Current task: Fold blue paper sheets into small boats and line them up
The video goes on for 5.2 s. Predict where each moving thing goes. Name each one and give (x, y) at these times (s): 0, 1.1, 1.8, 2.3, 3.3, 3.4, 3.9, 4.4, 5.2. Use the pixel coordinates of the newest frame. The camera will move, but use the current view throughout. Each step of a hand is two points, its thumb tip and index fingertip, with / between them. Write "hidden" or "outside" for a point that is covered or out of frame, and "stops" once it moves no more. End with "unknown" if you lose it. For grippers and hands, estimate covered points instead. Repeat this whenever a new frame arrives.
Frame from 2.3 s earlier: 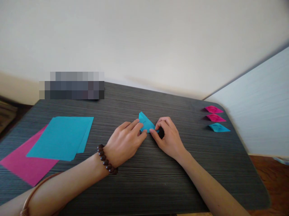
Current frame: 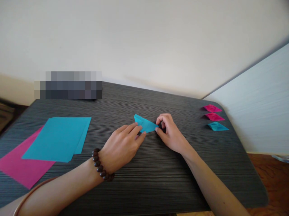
folded blue paper (partly made boat): (144, 124) (145, 124) (144, 127) (144, 126) (144, 127) (145, 127) (144, 132) (143, 126) (144, 128)
left hand: (139, 139)/(145, 135) (140, 134)/(147, 133) (138, 126)/(142, 120) (138, 128)/(142, 125) (136, 131)/(141, 124) (138, 130)/(141, 126) (140, 127)/(143, 124) (140, 128)/(142, 122) (142, 129)/(142, 123)
right hand: (160, 129)/(157, 125) (152, 130)/(151, 119) (152, 128)/(148, 123) (152, 129)/(146, 125) (156, 131)/(150, 126) (155, 129)/(150, 125) (152, 129)/(149, 127) (155, 128)/(152, 127) (151, 133)/(153, 121)

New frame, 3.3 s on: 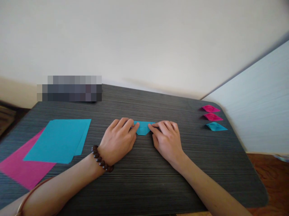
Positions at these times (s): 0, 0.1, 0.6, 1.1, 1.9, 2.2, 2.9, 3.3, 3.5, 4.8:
folded blue paper (partly made boat): (143, 128) (143, 128) (143, 133) (142, 127) (143, 129) (143, 131) (143, 135) (144, 137) (143, 137) (142, 137)
left hand: (135, 132)/(140, 125) (136, 131)/(140, 127) (139, 128)/(142, 125) (139, 129)/(141, 123) (141, 130)/(141, 124) (142, 132)/(143, 130) (134, 135)/(143, 130) (134, 137)/(145, 132) (140, 135)/(143, 134) (136, 134)/(143, 129)
right hand: (155, 132)/(148, 127) (154, 130)/(148, 126) (151, 130)/(148, 128) (153, 129)/(150, 128) (149, 134)/(151, 122) (147, 135)/(147, 134) (151, 135)/(149, 134) (151, 136)/(150, 135) (149, 135)/(147, 135) (154, 136)/(151, 143)

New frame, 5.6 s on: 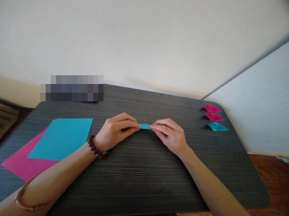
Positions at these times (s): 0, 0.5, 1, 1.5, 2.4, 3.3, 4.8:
left hand: (137, 128)/(141, 128) (136, 131)/(142, 129) (138, 127)/(138, 127) (138, 126)/(136, 126) (136, 125)/(140, 122) (135, 126)/(140, 122) (125, 126)/(139, 124)
right hand: (155, 131)/(149, 128) (152, 131)/(149, 129) (151, 128)/(150, 128) (151, 127)/(148, 124) (146, 127)/(147, 117) (160, 125)/(152, 115) (148, 127)/(144, 124)

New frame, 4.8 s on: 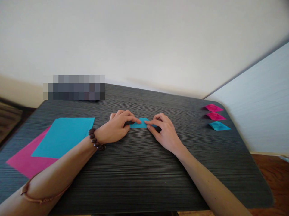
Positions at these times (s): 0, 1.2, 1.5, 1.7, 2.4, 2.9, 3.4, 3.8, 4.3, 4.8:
left hand: (127, 125)/(141, 123) (137, 123)/(140, 118) (142, 127)/(144, 123) (139, 122)/(139, 122) (138, 125)/(143, 124) (138, 126)/(143, 124) (137, 126)/(145, 124) (140, 125)/(145, 122) (140, 129)/(147, 126) (143, 129)/(146, 128)
right hand: (150, 126)/(146, 123) (151, 125)/(150, 124) (150, 127)/(152, 126) (151, 129)/(151, 127) (151, 128)/(150, 129) (152, 128)/(151, 129) (152, 128)/(152, 124) (153, 126)/(150, 120) (153, 126)/(149, 125) (151, 128)/(148, 126)

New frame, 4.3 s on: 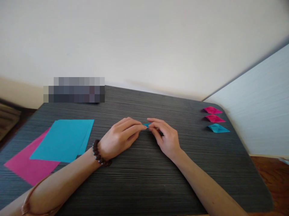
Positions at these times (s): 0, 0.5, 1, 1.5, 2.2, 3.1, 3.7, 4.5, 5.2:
folded blue paper (partly made boat): (144, 125) (146, 126) (145, 127) (137, 128) (137, 128) (139, 131) (137, 134) (129, 142) (128, 139)
left hand: (139, 131)/(147, 129) (142, 132)/(145, 130) (141, 132)/(144, 131) (140, 132)/(144, 131) (139, 132)/(142, 122) (139, 141)/(141, 132) (137, 147)/(139, 139) (143, 134)/(141, 145) (143, 137)/(141, 143)
right hand: (152, 129)/(148, 128) (150, 131)/(147, 129) (149, 132)/(148, 129) (149, 134)/(145, 132) (153, 129)/(149, 129) (153, 129)/(153, 127) (152, 130)/(151, 127) (149, 137)/(144, 135) (146, 141)/(143, 139)

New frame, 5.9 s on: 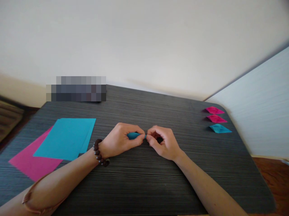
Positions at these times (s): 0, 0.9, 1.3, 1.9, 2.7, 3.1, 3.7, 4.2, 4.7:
folded blue paper (partly made boat): (133, 136) (133, 135) (141, 125) (153, 128) (151, 132) (152, 132) (152, 133) (154, 129) (154, 130)
left hand: (144, 136)/(145, 140) (143, 136)/(143, 140) (143, 131)/(142, 125) (142, 129)/(142, 127) (142, 130)/(142, 128) (140, 129)/(142, 127) (138, 130)/(142, 130) (141, 128)/(140, 121) (139, 127)/(141, 128)
right hand: (148, 138)/(148, 141) (150, 139)/(149, 142) (157, 130)/(157, 135) (153, 131)/(153, 128) (151, 135)/(149, 133) (151, 135)/(148, 133) (151, 135)/(149, 134) (151, 131)/(150, 128) (151, 133)/(149, 126)

